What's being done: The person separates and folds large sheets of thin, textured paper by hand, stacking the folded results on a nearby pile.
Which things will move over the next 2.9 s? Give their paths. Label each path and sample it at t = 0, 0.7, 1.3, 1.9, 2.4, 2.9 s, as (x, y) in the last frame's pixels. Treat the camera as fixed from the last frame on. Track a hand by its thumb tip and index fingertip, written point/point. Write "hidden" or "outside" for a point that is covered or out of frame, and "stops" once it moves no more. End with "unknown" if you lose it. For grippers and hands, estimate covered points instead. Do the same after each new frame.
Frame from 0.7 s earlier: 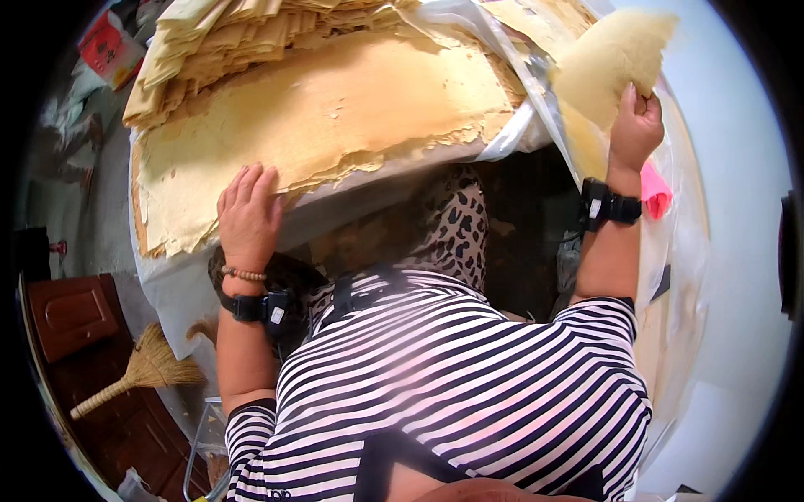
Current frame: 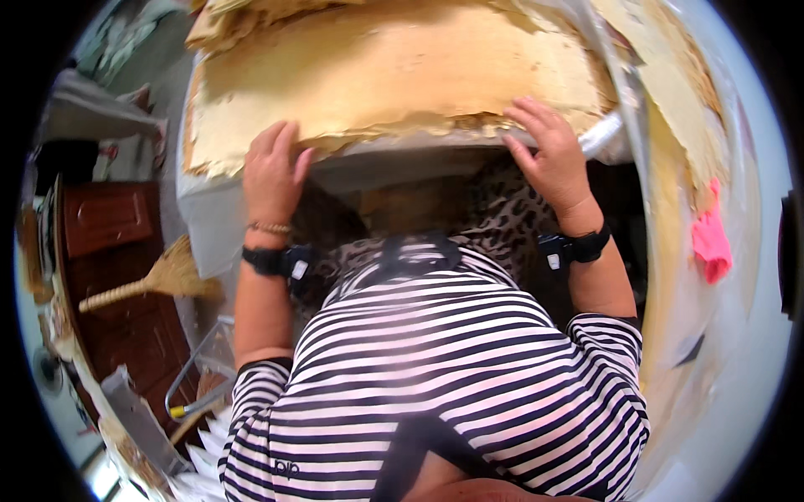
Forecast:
left hand: (309, 149)/(297, 121) (314, 135)/(312, 125) (310, 138)/(312, 114) (344, 120)/(348, 99) (351, 111)/(353, 90) (304, 73)/(304, 69)
right hand: (515, 134)/(516, 108) (499, 68)/(508, 59) (558, 81)/(551, 86) (509, 129)/(491, 128) (437, 63)/(417, 75) (407, 67)/(398, 64)

